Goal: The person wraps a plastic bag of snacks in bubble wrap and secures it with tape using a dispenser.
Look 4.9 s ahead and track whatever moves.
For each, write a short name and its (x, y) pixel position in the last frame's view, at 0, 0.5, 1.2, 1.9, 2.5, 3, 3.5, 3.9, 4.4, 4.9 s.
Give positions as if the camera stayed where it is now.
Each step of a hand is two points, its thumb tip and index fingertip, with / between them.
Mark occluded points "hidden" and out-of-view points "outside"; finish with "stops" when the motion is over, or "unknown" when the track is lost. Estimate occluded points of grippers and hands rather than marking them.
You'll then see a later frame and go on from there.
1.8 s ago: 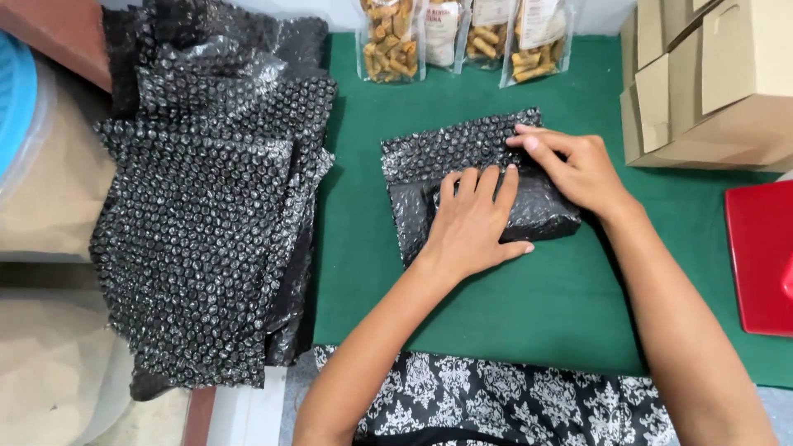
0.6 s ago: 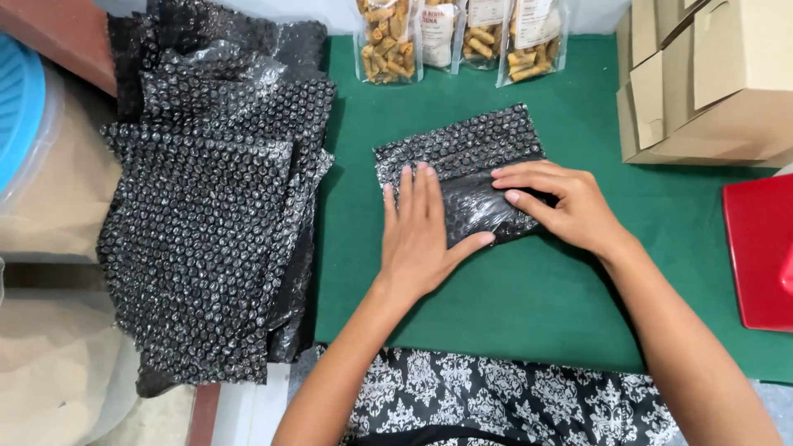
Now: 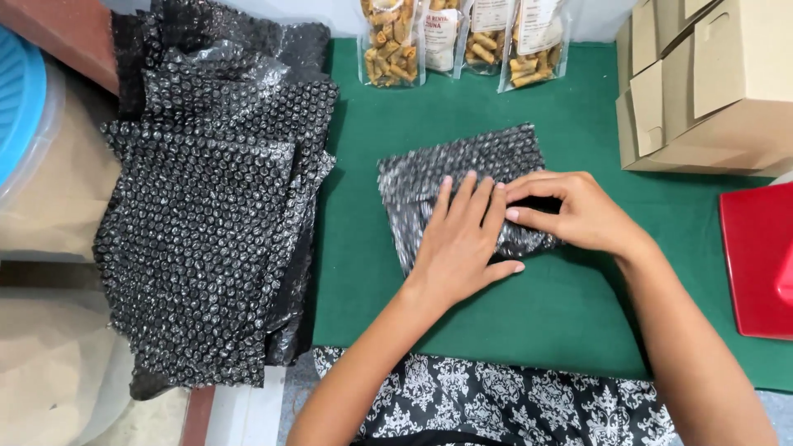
black bubble wrap parcel: (471, 204) (483, 212) (484, 211) (489, 211) (483, 211) (482, 214) (492, 205) (496, 177) (492, 222) (499, 187)
left hand: (516, 271)/(501, 187) (508, 268)/(507, 196) (521, 245)/(506, 186) (499, 213)/(495, 161) (449, 271)/(472, 198) (426, 265)/(451, 198) (431, 231)/(428, 176) (424, 199)/(413, 189) (422, 245)/(421, 231) (414, 193)/(408, 193)
right hand: (507, 216)/(501, 207) (508, 173)/(499, 155) (524, 157)/(509, 149) (566, 171)/(527, 159) (511, 270)/(506, 216) (538, 256)/(524, 210) (547, 239)/(564, 158) (554, 190)/(579, 135) (541, 243)/(542, 214) (547, 208)/(559, 183)

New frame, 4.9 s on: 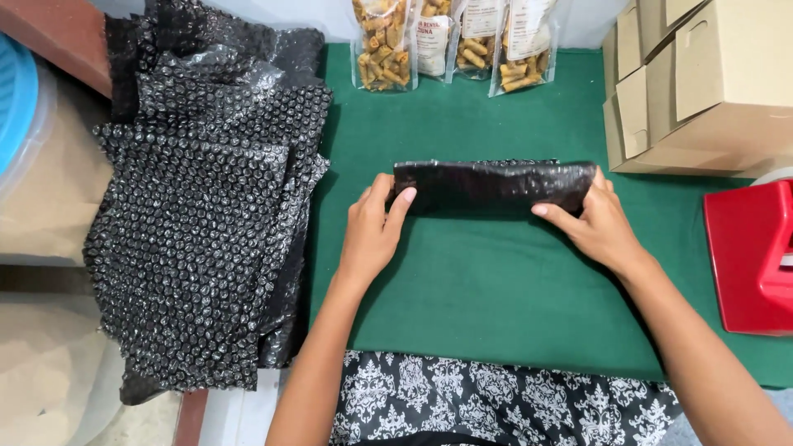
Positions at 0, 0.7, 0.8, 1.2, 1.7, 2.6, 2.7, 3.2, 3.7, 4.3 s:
left hand: (408, 194)/(403, 194) (408, 209)/(392, 200) (408, 214)/(391, 184) (460, 214)/(479, 154) (457, 217)/(482, 155) (467, 200)/(504, 152) (472, 190)/(502, 148) (475, 200)/(499, 147) (513, 227)/(516, 169) (510, 227)/(518, 174)
right hand: (539, 209)/(551, 184) (536, 182)/(558, 167) (536, 185)/(572, 155) (518, 201)/(520, 151) (536, 213)/(523, 155) (538, 211)/(541, 152) (539, 212)/(548, 147) (547, 188)/(559, 160) (515, 227)/(530, 162) (563, 178)/(572, 181)

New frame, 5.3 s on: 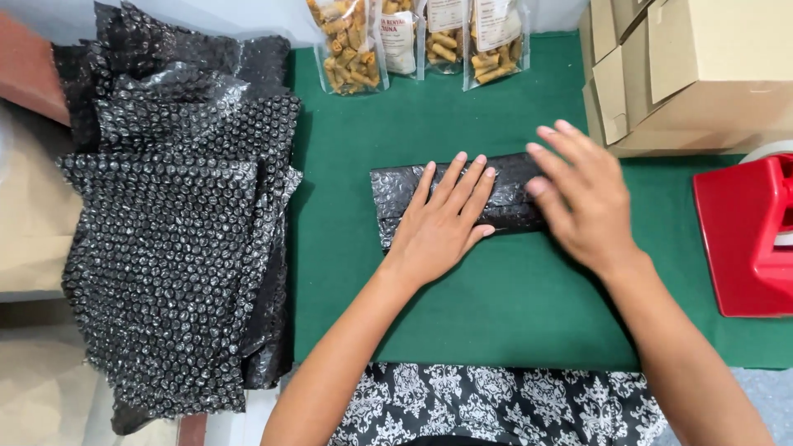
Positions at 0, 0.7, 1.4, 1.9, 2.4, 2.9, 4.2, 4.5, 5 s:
left hand: (495, 226)/(494, 172) (427, 203)/(374, 159) (367, 196)/(347, 181) (373, 210)/(371, 210) (488, 231)/(438, 160) (446, 206)/(451, 185) (479, 224)/(472, 194) (476, 216)/(462, 198) (499, 182)/(481, 186)
right hand: (534, 178)/(529, 147) (485, 223)/(487, 166) (483, 217)/(491, 164) (481, 218)/(493, 163) (484, 219)/(497, 161) (481, 216)/(493, 164) (490, 204)/(474, 196) (505, 193)/(508, 185) (512, 189)/(508, 190)

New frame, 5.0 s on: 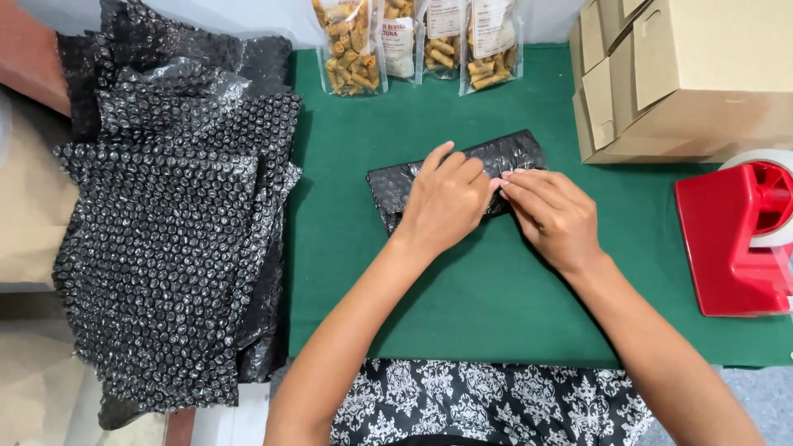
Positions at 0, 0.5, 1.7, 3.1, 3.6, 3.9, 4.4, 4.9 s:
red tape dispenser: (741, 235) (741, 235) (758, 232) (645, 216) (638, 216) stops
left hand: (494, 180)/(476, 185) (499, 204)/(501, 162) (501, 203)/(507, 161) (493, 208)/(501, 171) stops
right hand: (506, 187)/(503, 188) (508, 190)/(503, 180) (756, 273)/outside (620, 251)/(697, 252) (675, 256)/(671, 257) (675, 265)/(670, 261) (674, 265)/(673, 261) (701, 265)/(693, 267)

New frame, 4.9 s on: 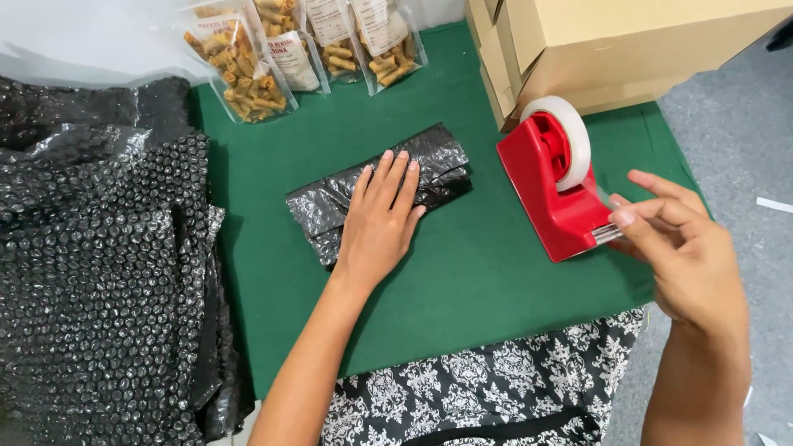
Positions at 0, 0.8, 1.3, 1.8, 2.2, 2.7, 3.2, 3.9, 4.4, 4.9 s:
piece of clear tape: hidden hidden (614, 247) (617, 243) (555, 219) (458, 147) (445, 163) (438, 168) stops
left hand: (421, 203)/(415, 166) (422, 203)/(416, 166) (421, 204)/(415, 166) (421, 203)/(416, 168) (417, 204)/(419, 170) (417, 206)/(420, 175) (410, 205)/(422, 177) (412, 201)/(423, 175) (412, 198)/(421, 174) (405, 198)/(418, 174)
right hand: (621, 214)/(616, 217) (613, 245)/(615, 244) (612, 255)/(618, 258) (622, 242)/(622, 240) (557, 227)/(595, 174) (462, 156)/(467, 149) (447, 165)/(451, 157) (442, 168)/(445, 158) (439, 171)/(445, 159) (437, 173)/(444, 156)

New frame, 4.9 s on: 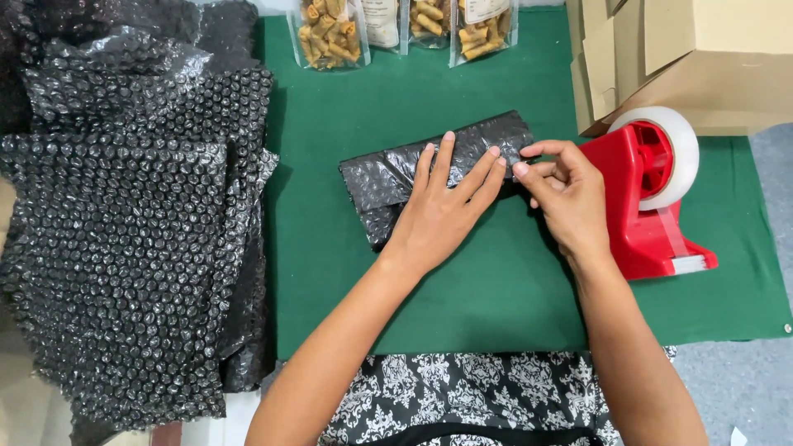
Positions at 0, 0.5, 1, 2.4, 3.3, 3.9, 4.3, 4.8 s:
left hand: (477, 185)/(502, 162) (476, 188)/(510, 161) (475, 193)/(509, 160) (479, 194)/(518, 176) (468, 189)/(497, 168) (472, 189)/(498, 169) (474, 192)/(497, 166) (481, 199)/(477, 170)
right hand: (515, 164)/(526, 148) (511, 165)/(534, 155) (514, 170)/(537, 168) (539, 174)/(534, 148) (524, 172)/(522, 155) (515, 179)/(518, 144) (509, 185)/(500, 157) (507, 180)/(509, 149)

